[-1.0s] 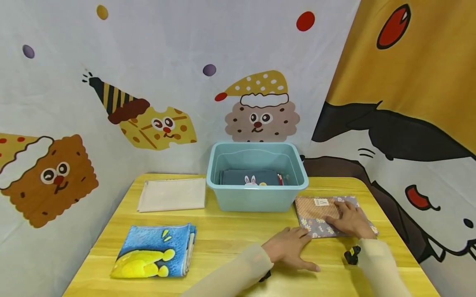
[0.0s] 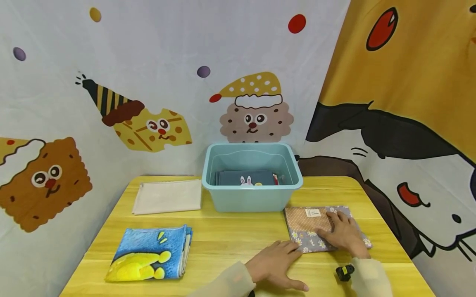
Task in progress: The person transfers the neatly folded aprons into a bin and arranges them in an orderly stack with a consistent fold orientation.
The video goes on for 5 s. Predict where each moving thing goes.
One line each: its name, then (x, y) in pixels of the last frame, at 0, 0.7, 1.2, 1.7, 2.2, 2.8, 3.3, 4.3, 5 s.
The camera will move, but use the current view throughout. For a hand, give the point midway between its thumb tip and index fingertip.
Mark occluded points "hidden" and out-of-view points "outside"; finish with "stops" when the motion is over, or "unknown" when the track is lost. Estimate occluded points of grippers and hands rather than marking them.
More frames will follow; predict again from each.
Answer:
folded gray daisy-print apron with orange pocket: (326, 229) (318, 235) (309, 237) (298, 239) (286, 240) (273, 241) (261, 241) stops
left hand: (308, 270) (297, 277) (286, 279) (272, 282) (259, 280) (243, 277) (232, 270) (225, 232) (224, 230)
right hand: (324, 222) (315, 227) (306, 228) (296, 231) (286, 233) (273, 233) (261, 234) (277, 223) (290, 226)

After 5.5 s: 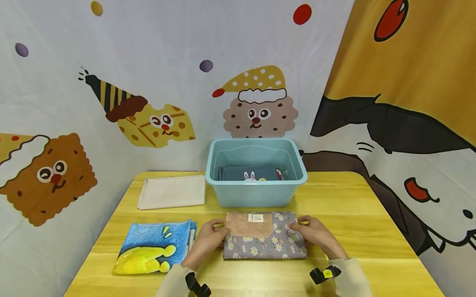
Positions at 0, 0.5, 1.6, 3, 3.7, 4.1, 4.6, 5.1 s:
folded gray daisy-print apron with orange pocket: (264, 236) (261, 235) (258, 231) (258, 220) (255, 205) (253, 195) (253, 183) (252, 173)
left hand: (229, 226) (224, 228) (224, 222) (217, 208) (214, 192) (213, 183) (213, 171) (214, 161)
right hand: (296, 224) (291, 229) (288, 223) (298, 210) (296, 195) (295, 186) (293, 174) (291, 163)

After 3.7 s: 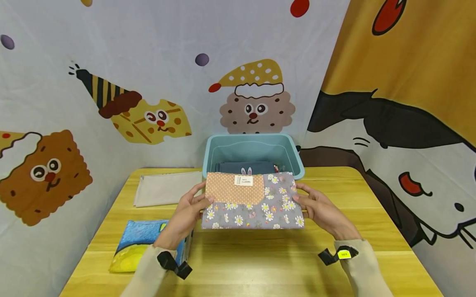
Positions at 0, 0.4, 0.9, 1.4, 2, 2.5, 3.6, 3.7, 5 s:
folded gray daisy-print apron with orange pocket: (252, 201) (251, 192) (251, 180) (249, 170) (249, 156) (249, 149) (248, 170) stops
left hand: (211, 189) (211, 180) (210, 168) (211, 158) (213, 146) (216, 140) stops
right hand: (293, 191) (292, 182) (291, 170) (288, 160) (286, 146) (286, 140) (279, 145) (278, 146) (244, 177)

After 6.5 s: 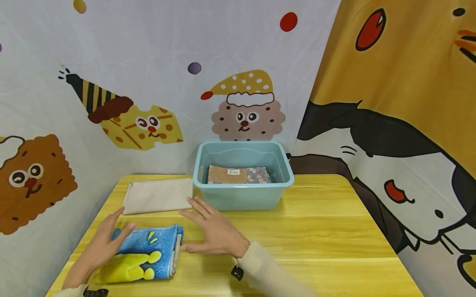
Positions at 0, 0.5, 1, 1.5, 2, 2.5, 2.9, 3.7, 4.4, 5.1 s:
folded blue apron with yellow crown print: (141, 253) (141, 254) (140, 253) (141, 254) (151, 253) (165, 251) (176, 250) (195, 248) (217, 244) (234, 243)
left hand: (128, 216) (128, 239) (129, 244) (132, 245) (144, 243) (158, 241) (168, 240) (186, 236) (208, 233) (223, 234)
right hand: (180, 231) (164, 251) (161, 260) (162, 261) (175, 258) (189, 256) unknown

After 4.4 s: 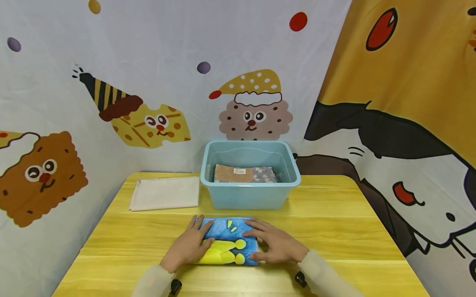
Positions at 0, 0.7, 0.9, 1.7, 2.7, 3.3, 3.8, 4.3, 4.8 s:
folded blue apron with yellow crown print: (225, 241) (242, 240) (244, 240) (245, 239) (244, 238) (244, 238) (244, 238) (242, 239) (243, 235)
left hand: (214, 231) (229, 232) (232, 232) (221, 223) (217, 229) stops

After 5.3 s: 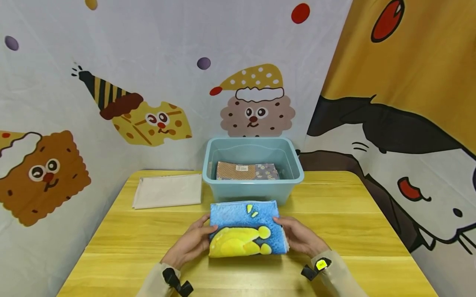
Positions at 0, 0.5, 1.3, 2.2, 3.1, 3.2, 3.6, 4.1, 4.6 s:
folded blue apron with yellow crown print: (247, 229) (247, 225) (248, 209) (249, 176) (250, 156) (249, 155) (250, 150) (250, 173) (250, 173)
left hand: (218, 220) (213, 216) (214, 196) (215, 166) (219, 145) (220, 144) (221, 140) (213, 135) (214, 141)
right hand: (272, 222) (273, 216) (283, 198) (285, 165) (281, 147) (281, 146) (281, 143) (282, 144) (272, 148)

